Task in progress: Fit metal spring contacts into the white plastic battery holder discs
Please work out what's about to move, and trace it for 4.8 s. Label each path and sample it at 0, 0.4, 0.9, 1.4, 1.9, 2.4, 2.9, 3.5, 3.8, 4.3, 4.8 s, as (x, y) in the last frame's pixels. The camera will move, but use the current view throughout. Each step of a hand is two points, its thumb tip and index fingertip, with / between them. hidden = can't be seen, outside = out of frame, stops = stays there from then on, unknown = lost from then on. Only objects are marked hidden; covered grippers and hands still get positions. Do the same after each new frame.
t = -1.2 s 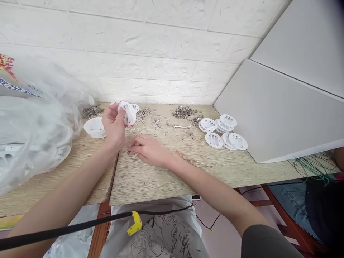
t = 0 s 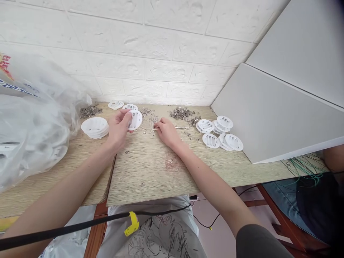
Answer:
white plastic battery holder disc: (134, 120) (139, 125) (151, 131) (152, 133) (154, 131) (152, 132) (152, 130) stops
small wooden stick: (156, 129) (158, 125) (159, 123) (158, 126) (159, 125) (157, 130) (163, 122) (178, 121) (178, 122) (169, 121) (164, 125)
metal tweezers: (181, 128) (181, 128) (181, 128) (181, 128) (181, 128) (181, 128) (181, 128) (181, 128) (178, 127) (167, 119) (161, 126)
left hand: (134, 110)/(133, 112) (141, 118)/(141, 120) (154, 130)/(154, 125) (157, 135)/(157, 126) (156, 134)/(157, 124) (156, 134)/(156, 126) (151, 124)/(156, 125) (147, 119)/(152, 123) stops
right hand: (158, 127)/(154, 128) (163, 124)/(157, 124) (156, 120)/(154, 120) (153, 125)/(153, 126) (154, 124)/(155, 126) (153, 127)/(154, 131) (153, 124)/(158, 128) (178, 127)/(176, 126) (179, 126)/(176, 126) (163, 120)/(162, 125) (161, 125)/(160, 129)

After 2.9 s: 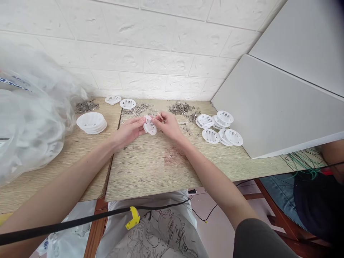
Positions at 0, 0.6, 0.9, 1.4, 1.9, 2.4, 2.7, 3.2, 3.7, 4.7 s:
small wooden stick: (161, 117) (177, 117) (177, 117) (168, 116) (163, 120) (160, 126) (159, 127) (159, 125) (160, 127) (162, 128)
metal tweezers: (180, 123) (180, 123) (177, 121) (165, 113) (159, 120) (156, 123) stops
left hand: (149, 118)/(155, 120) (145, 114)/(151, 118) (145, 114)/(150, 119) (146, 115)/(152, 118) (146, 113)/(152, 119) (147, 115)/(152, 123) (148, 116)/(152, 124) (146, 115)/(151, 121) stops
right hand: (152, 119)/(157, 123) (177, 122)/(175, 121) (179, 122)/(175, 121) (162, 115)/(161, 120) (160, 120)/(159, 124) (161, 122)/(154, 126) (161, 122)/(155, 128) (160, 122)/(154, 126) (162, 122)/(156, 126) (162, 123)/(157, 129)

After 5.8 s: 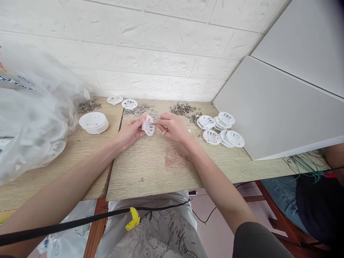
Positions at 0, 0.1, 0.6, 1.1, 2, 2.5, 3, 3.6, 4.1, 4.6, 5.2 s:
white plastic battery holder disc: (149, 125) (148, 125) (149, 126) (149, 126) (148, 121) (145, 118) (146, 123) (146, 125) (146, 125) (147, 125) (148, 127)
small wooden stick: (164, 131) (166, 129) (165, 125) (163, 129) (162, 133) (161, 135) (159, 125) (158, 124) (159, 120) (158, 123) (156, 129)
metal tweezers: (156, 124) (159, 123) (159, 122) (157, 126) (171, 113) (164, 137) hidden hidden (162, 125) hidden hidden
left hand: (147, 114)/(152, 120) (146, 114)/(151, 119) (149, 116)/(153, 121) (148, 116)/(154, 120) (153, 123)/(153, 115) (147, 118)/(150, 112) (143, 113)/(147, 118) (144, 114)/(149, 118) (144, 115)/(150, 118) (145, 114)/(150, 120) (148, 117)/(151, 124)
right hand: (159, 124)/(157, 129) (160, 122)/(158, 127) (157, 122)/(155, 123) (155, 127)/(148, 124) (163, 112)/(157, 120) (156, 118)/(149, 124) (159, 120)/(157, 127) (156, 127)/(157, 128) (156, 124)/(157, 127) stops

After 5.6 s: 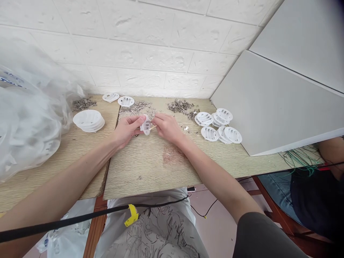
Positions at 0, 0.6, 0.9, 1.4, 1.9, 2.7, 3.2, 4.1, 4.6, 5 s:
white plastic battery holder disc: (145, 125) (145, 123) (145, 125) (146, 125) (147, 125) (146, 132) (140, 138) (145, 146) (145, 144) (151, 130)
small wooden stick: (153, 127) (155, 127) (154, 129) (154, 127) (159, 117) (156, 121) (163, 114) (166, 109) (155, 120) (157, 119)
metal tweezers: hidden hidden hidden hidden (158, 118) (155, 123) (163, 115) (167, 110) (156, 122) (157, 123)
left hand: (147, 116)/(150, 121) (143, 111)/(149, 119) (146, 114)/(149, 122) (148, 116)/(152, 122) (148, 121)/(150, 118) (147, 125)/(148, 125) (146, 132)/(147, 132) (149, 140)/(152, 143) (156, 140)/(152, 141) (155, 125)/(152, 119)
right hand: (156, 122)/(153, 127) (156, 122)/(154, 126) (158, 124)/(154, 128) (157, 124)/(154, 127) (149, 120)/(158, 124) (144, 125)/(154, 128) (155, 113)/(163, 120) (159, 107)/(164, 115) (157, 122)/(156, 124) (158, 119)/(156, 121)

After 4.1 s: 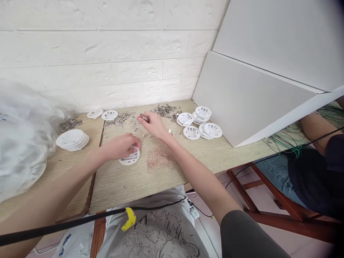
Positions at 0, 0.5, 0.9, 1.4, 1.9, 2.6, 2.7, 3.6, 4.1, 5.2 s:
white plastic battery holder disc: (130, 156) (127, 154) (130, 139) (129, 132) (187, 119) (187, 123) stops
white plastic battery holder disc: (70, 138) (70, 138) (70, 138) (70, 138) (75, 137) (86, 125) (112, 125) (128, 135) (119, 134) (117, 135)
small wooden stick: (144, 117) (138, 128) (140, 127) hidden hidden (148, 123) (150, 124) (150, 122) (144, 126) (140, 126)
metal tweezers: (144, 118) (138, 130) (141, 131) (143, 133) (146, 134) (146, 134) (146, 134) (146, 134) (146, 134) hidden
left hand: (133, 149)/(137, 151) (137, 148)/(135, 149) (135, 134)/(132, 129) (128, 127)/(126, 121) (85, 131)/(82, 121) (97, 121)/(88, 111) (121, 125)/(114, 112) (135, 137)/(134, 125) (128, 126)/(133, 125) (127, 129)/(131, 127)
right hand: (137, 117)/(143, 123) (140, 130)/(140, 132) (140, 127)/(140, 130) (131, 124)/(132, 121) (191, 114)/(189, 114) (151, 124)/(154, 128) (149, 125)/(152, 127) (149, 122)/(148, 123) (139, 126)/(137, 127) (136, 127)/(132, 125)

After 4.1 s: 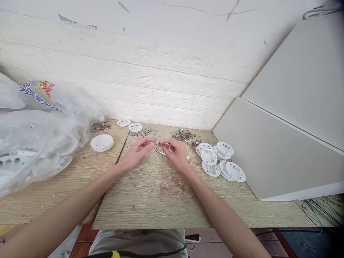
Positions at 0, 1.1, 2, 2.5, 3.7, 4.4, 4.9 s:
white plastic battery holder disc: (144, 148) (143, 149) (147, 153) (151, 148) (154, 157) stops
left hand: (154, 144)/(156, 143) (153, 145)/(155, 145) (155, 144)/(152, 142) (153, 143)/(152, 141) (159, 149)/(157, 151) (157, 147)/(158, 152) (157, 149)/(158, 145)
right hand: (163, 145)/(160, 145) (161, 147)/(157, 143) (156, 148)/(154, 151) (159, 146)/(157, 149) (157, 149)/(157, 153) (156, 148)/(155, 150) (157, 148)/(156, 149)

